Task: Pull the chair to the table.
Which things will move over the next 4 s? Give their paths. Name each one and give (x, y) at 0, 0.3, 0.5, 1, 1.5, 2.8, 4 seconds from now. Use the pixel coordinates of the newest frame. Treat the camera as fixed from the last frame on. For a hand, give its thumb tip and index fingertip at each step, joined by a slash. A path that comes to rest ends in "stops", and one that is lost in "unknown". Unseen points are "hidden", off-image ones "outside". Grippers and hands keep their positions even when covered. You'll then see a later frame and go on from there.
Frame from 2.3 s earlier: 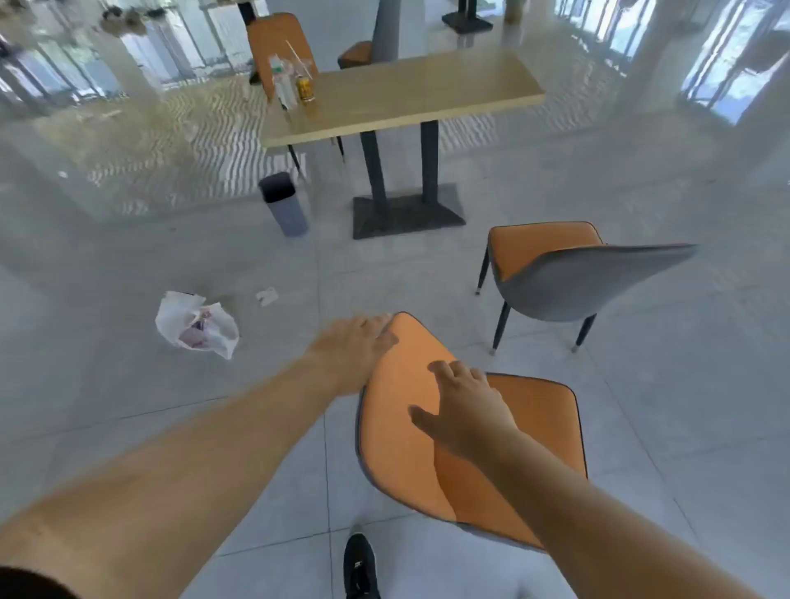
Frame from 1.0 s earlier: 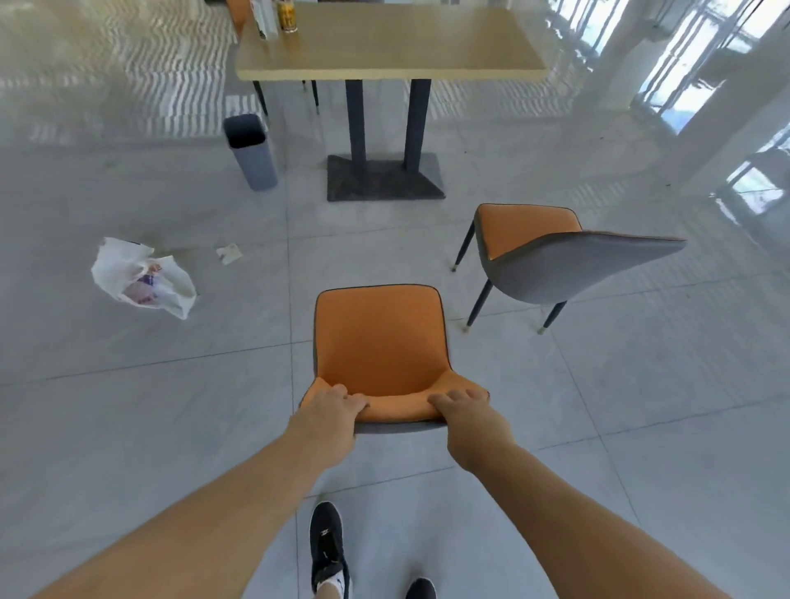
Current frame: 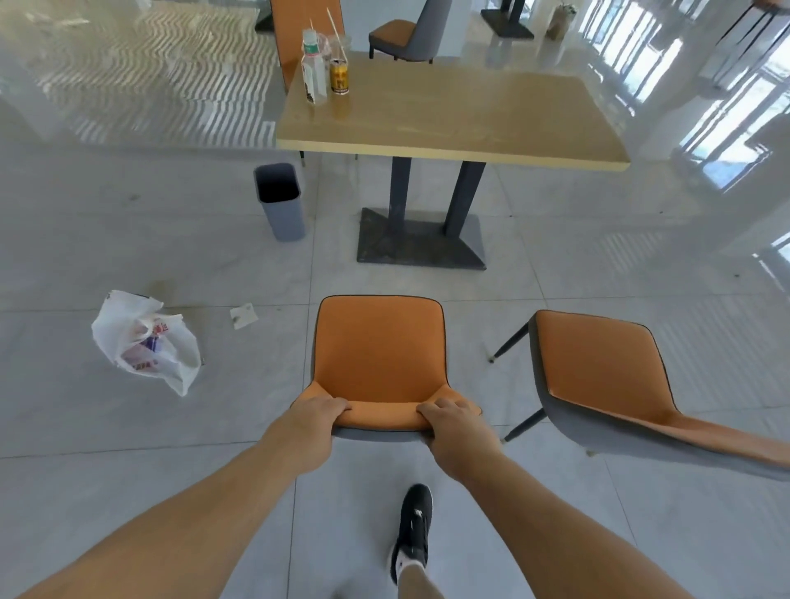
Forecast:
orange chair with grey back: (380, 367) (386, 315) (388, 288) (387, 240) (377, 243) stops
orange chair with grey back: (617, 389) (617, 389) (617, 389) (617, 389) (617, 389) (625, 387) (602, 328)
left hand: (327, 423)/(352, 401) (343, 331)/(362, 313) (352, 286)/(367, 271) (358, 212)/(372, 205) (515, 216)/(510, 197) outside (664, 367)/(652, 347)
right hand: (425, 427)/(420, 412) (422, 335)/(419, 328) (425, 291)/(422, 285) (428, 213)/(423, 205) (552, 241)/(571, 226) outside (738, 372)/(708, 356)

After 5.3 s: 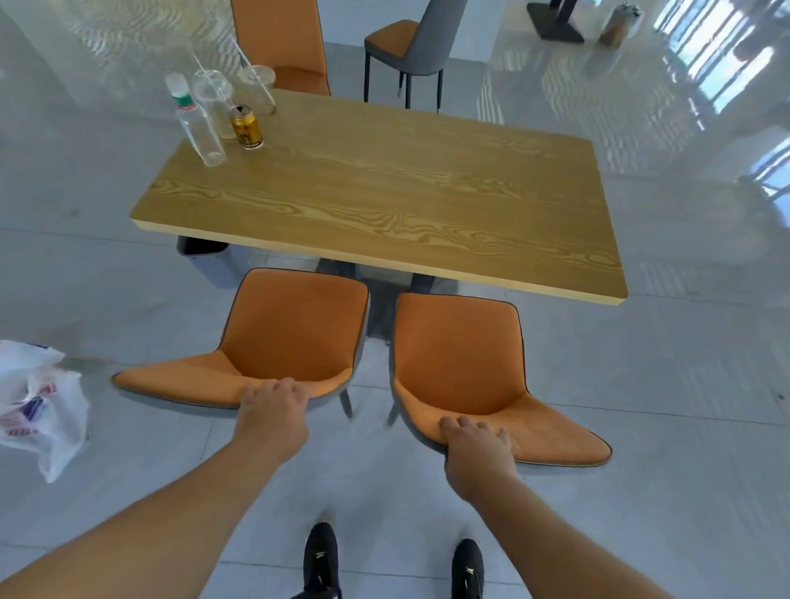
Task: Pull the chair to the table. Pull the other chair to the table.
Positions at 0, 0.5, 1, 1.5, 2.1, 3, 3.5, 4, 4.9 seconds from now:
orange chair with grey back: (469, 377) (442, 371) (464, 385) stops
left hand: (304, 417)/(304, 392) (295, 403)/(297, 407) (416, 325)/(393, 284) outside outside outside outside outside outside
right hand: (459, 451)/(447, 429) (411, 431)/(405, 428) (459, 335)/(482, 306) outside outside outside outside outside outside

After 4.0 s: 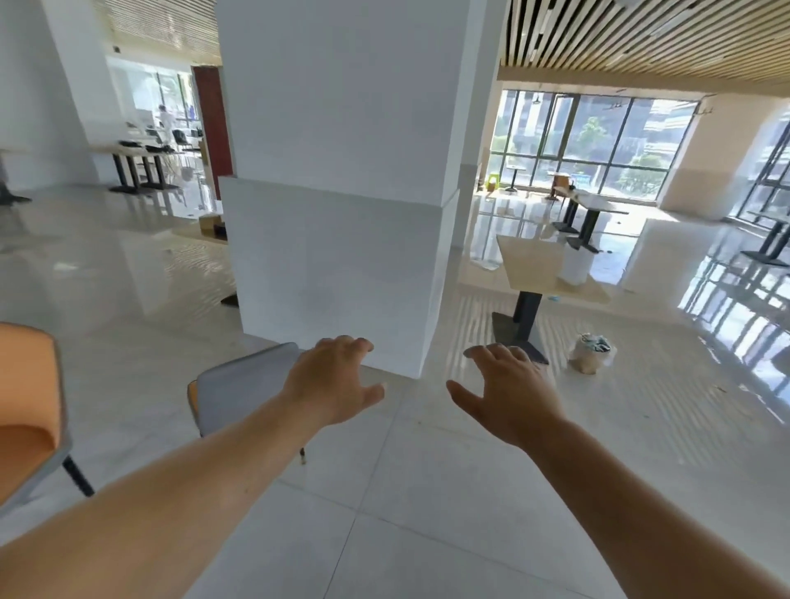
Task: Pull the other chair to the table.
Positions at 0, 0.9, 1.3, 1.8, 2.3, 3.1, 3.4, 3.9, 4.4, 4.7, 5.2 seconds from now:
orange chair with grey back: (237, 390) (237, 390) (246, 389) (233, 409) (175, 519) outside outside outside stops
orange chair with grey back: (27, 420) (27, 420) (27, 420) (27, 420) (27, 420) (27, 420) (27, 420) (27, 420) (27, 420) (27, 420) outside
left hand: (386, 383)/(367, 344) (258, 352)/(236, 345) (232, 374)/(228, 366) (250, 382)/(246, 380) (240, 447)/(233, 449) (105, 577)/(90, 593) outside (53, 496)/(9, 549) (54, 366)/(10, 387) (17, 339)/outside (40, 335)/(18, 353)
right hand: (449, 380)/(467, 351) (289, 335)/(292, 330) (270, 362)/(267, 354) (276, 357)/(272, 357) (235, 410)/(226, 414) (47, 534)/(44, 551) outside (26, 487)/outside (38, 362)/(5, 371) (4, 335)/outside (10, 331)/outside

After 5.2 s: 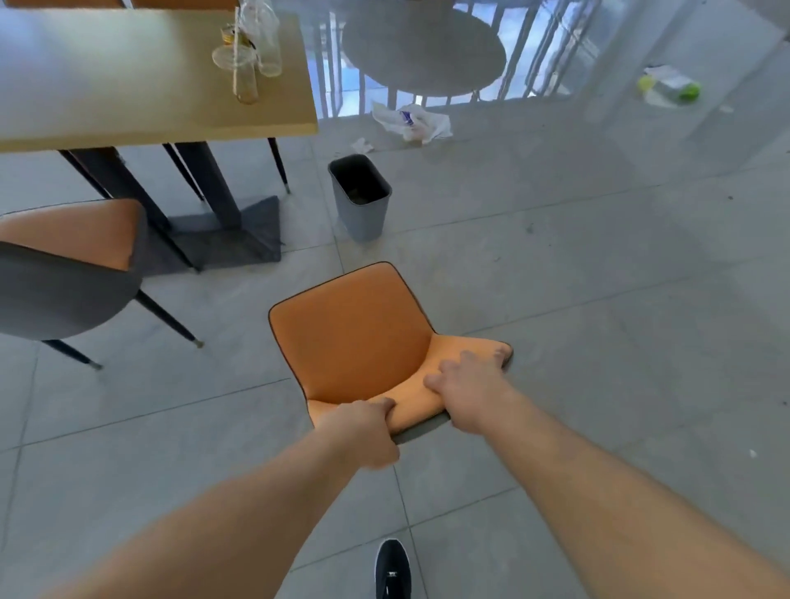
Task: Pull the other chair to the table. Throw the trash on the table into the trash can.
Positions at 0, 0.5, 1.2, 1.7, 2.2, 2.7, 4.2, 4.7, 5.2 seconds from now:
orange chair with grey back: (68, 266) (68, 266) (68, 266) (25, 261) outside (194, 34) stops
orange chair with grey back: (370, 352) (287, 301) (218, 235) (218, 238) (209, 243) (180, 333) stops
left hand: (393, 448)/(396, 404) (186, 347)/(207, 341) (72, 234)/(91, 215) outside outside (7, 87)/(4, 62) outside outside outside
right hand: (455, 410)/(436, 386) (268, 326)/(250, 325) (158, 215)/(149, 216) (79, 232)/(67, 228) (62, 242)/(53, 242) (35, 74)/(81, 56) outside outside outside

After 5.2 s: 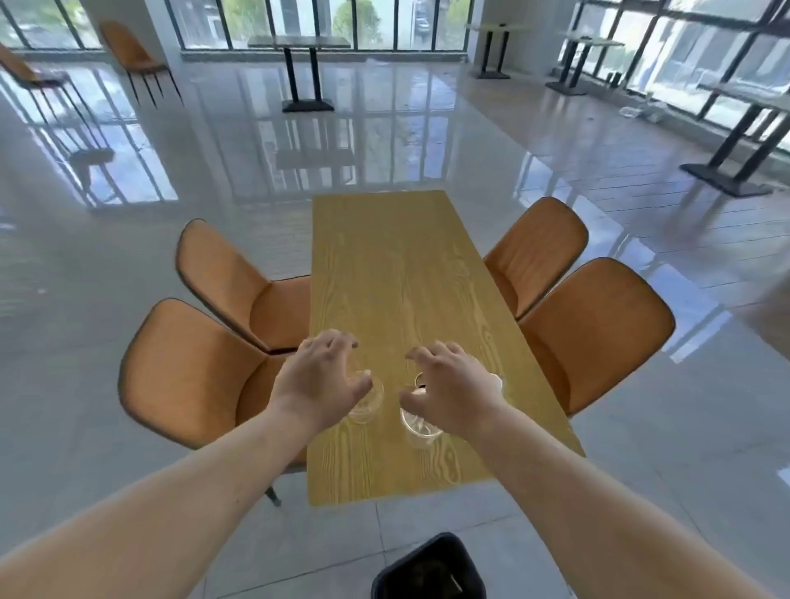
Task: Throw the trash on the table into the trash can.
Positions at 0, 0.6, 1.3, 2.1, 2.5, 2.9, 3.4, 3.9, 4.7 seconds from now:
short clear plastic cup with straw: (365, 399) (354, 394) (430, 536) hidden hidden hidden hidden hidden hidden
tall clear plastic cup with straw: (421, 424) (421, 424) (421, 424) (419, 409) (405, 542) hidden hidden hidden hidden
gold drink can: (424, 385) (424, 385) (424, 385) (424, 385) (424, 385) (424, 385) (404, 439) (417, 538) hidden
clear plastic bottle with white cap: (496, 384) (496, 384) (496, 384) (496, 384) (496, 384) (496, 384) (496, 384) (496, 384) (418, 541)
left hand: (370, 369)/(352, 342) (343, 476)/(321, 450) (383, 452)/(365, 425) stops
right hand: (394, 391)/(408, 354) (349, 425)/(354, 369) (421, 570)/(427, 493) (401, 426)/(431, 385) (397, 570)/(399, 497) (403, 466)/(408, 427) (399, 449)/(401, 423) (428, 508)/(450, 475) (415, 578)/(414, 511)

